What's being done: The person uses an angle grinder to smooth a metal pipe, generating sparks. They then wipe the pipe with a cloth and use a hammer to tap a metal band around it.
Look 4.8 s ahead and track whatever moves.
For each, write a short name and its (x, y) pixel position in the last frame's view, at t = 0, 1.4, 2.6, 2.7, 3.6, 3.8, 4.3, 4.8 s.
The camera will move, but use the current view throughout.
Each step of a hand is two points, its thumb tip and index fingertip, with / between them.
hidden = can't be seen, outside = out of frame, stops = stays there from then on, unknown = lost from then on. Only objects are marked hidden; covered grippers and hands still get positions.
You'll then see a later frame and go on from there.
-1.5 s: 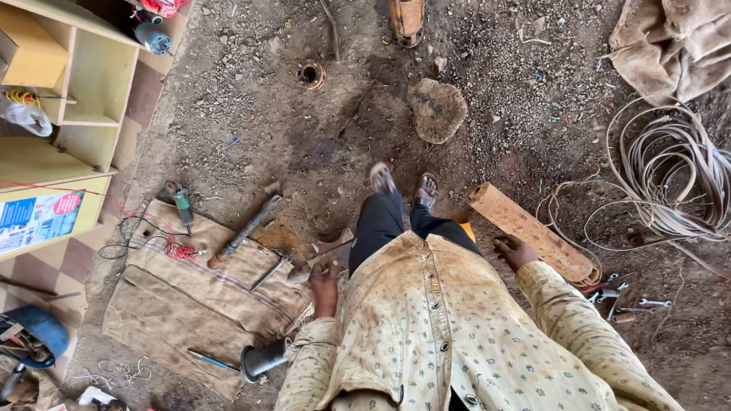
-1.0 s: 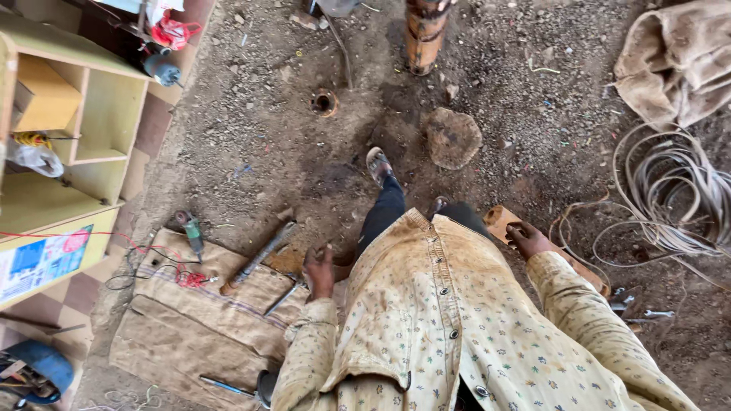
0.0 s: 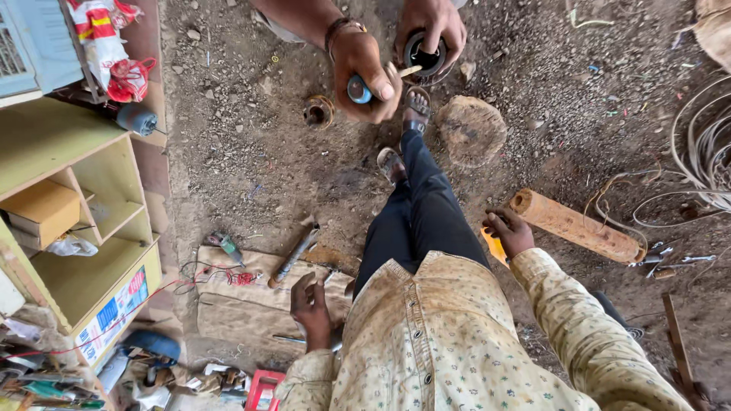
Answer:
short sledge hammer with metal handle: (267, 8) (267, 8) (267, 8) (267, 8) outside outside (284, 70) (342, 230)
left hand: (318, 265)/(309, 254) (214, 234)/(205, 219) (230, 220)/(224, 198) (216, 213)/(211, 192) (188, 66)/(189, 56) (190, 70)/(192, 61) (208, 29)/(207, 15) (238, 110)/(243, 100)
right hand: (479, 196)/(474, 190) (366, 256)/(382, 226) (391, 252)/(401, 236) (385, 240)/(399, 224) outside outside (254, 56)/(272, 48) (300, 235)/(321, 228)

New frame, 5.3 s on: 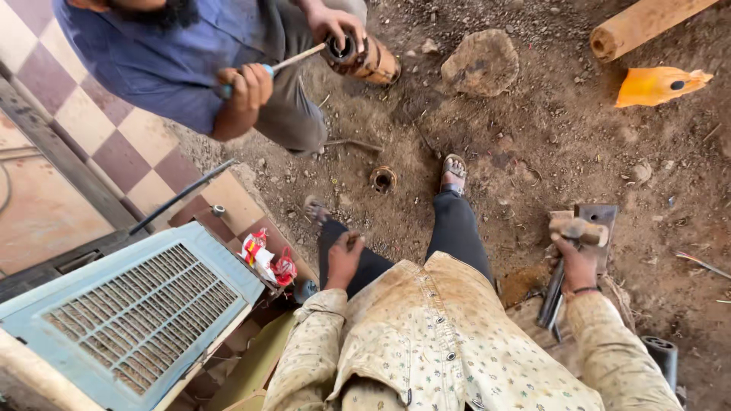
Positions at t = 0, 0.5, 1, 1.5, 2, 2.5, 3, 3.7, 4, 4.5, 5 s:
short sledge hammer with metal handle: (565, 260) (512, 338) (522, 358) (533, 377) (668, 345) outside outside outside outside outside outside
left hand: (368, 226)/(363, 220) (362, 191)/(357, 178) (405, 187)/(403, 180) (637, 169)/(632, 160) outside outside outside outside outside outside outside
right hand: (545, 217)/(556, 211) (481, 306)/(477, 299) (422, 335)/(419, 338) (557, 344)/(541, 350) (698, 328)/(684, 318) outside outside outside outside outside outside

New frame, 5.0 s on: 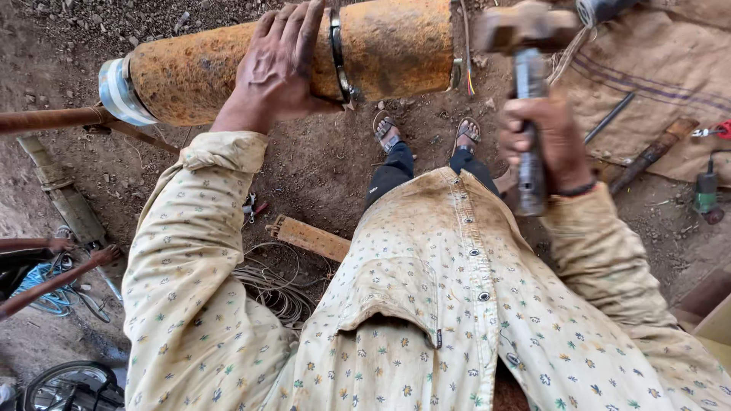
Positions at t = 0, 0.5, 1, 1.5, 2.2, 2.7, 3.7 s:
short sledge hammer with metal handle: (529, 91) (530, 86) (502, 94) (496, 96) (541, 107) (526, 171) (619, 162)
left hand: (341, 113)/outside (343, 106)/(318, 0) (333, 111)/outside (335, 111)/(306, 4) (331, 117)/(306, 9) (313, 116)/(286, 16) (581, 118)/(568, 118)
right hand: (521, 111)/(523, 102) (523, 108)/(524, 102) (494, 116)/(498, 107) (482, 118)/(489, 118) (524, 121)/(534, 115) (510, 175)/(517, 174) (627, 137)/(615, 146)

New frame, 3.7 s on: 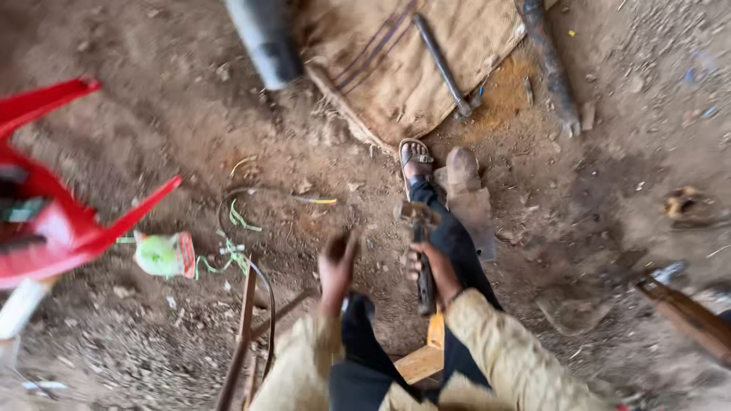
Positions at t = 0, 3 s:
short sledge hammer with metal handle: (421, 249) outside
right hand: (394, 222)/(399, 241) outside

